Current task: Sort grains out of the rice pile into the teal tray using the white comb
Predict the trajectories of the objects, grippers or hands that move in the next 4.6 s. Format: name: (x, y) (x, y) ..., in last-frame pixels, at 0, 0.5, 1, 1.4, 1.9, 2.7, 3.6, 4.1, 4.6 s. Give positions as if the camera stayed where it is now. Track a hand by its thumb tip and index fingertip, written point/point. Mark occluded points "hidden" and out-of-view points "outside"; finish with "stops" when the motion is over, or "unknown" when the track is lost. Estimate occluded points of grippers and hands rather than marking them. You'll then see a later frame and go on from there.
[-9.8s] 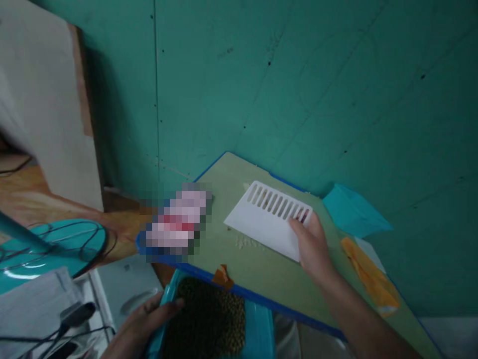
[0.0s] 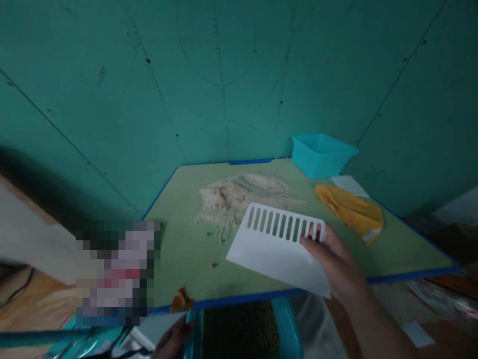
white slotted comb scraper: (279, 247) (240, 208) (237, 206) (237, 209) (237, 224) (241, 245) (246, 258) (252, 229) (270, 196)
teal tray of beans: (241, 338) (243, 348) (243, 349) (246, 351) (235, 350) outside outside (241, 341) (259, 335)
right hand: (303, 237)/(302, 225) (256, 197)/(256, 190) (253, 196)/(253, 190) (252, 199)/(253, 194) (251, 212)/(247, 201) (257, 231)/(253, 221) (265, 238)/(261, 230) (272, 219)/(272, 211) (290, 198)/(295, 191)

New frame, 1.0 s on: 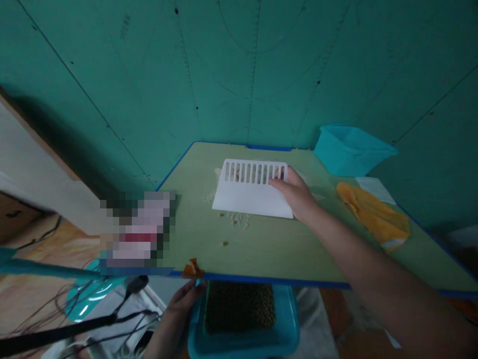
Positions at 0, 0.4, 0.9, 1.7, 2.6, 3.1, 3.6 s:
white slotted comb scraper: (253, 187) (253, 190) (251, 204) (253, 226) (258, 239) (266, 212) (290, 182)
teal tray of beans: (243, 315) (245, 318) (236, 314) (228, 321) (235, 322) (240, 307) (256, 306)
left hand: (207, 284)/(208, 276) (210, 286)/(214, 274) (195, 282)/(197, 264) (186, 286)/(185, 279) (193, 287)/(194, 277) (196, 279)/(194, 263) (214, 266)/(208, 254)
right hand: (271, 180)/(273, 173) (270, 182)/(272, 177) (268, 195)/(265, 184) (272, 215)/(269, 204) (280, 223)/(277, 214) (290, 206)/(290, 198) (313, 187)/(319, 181)

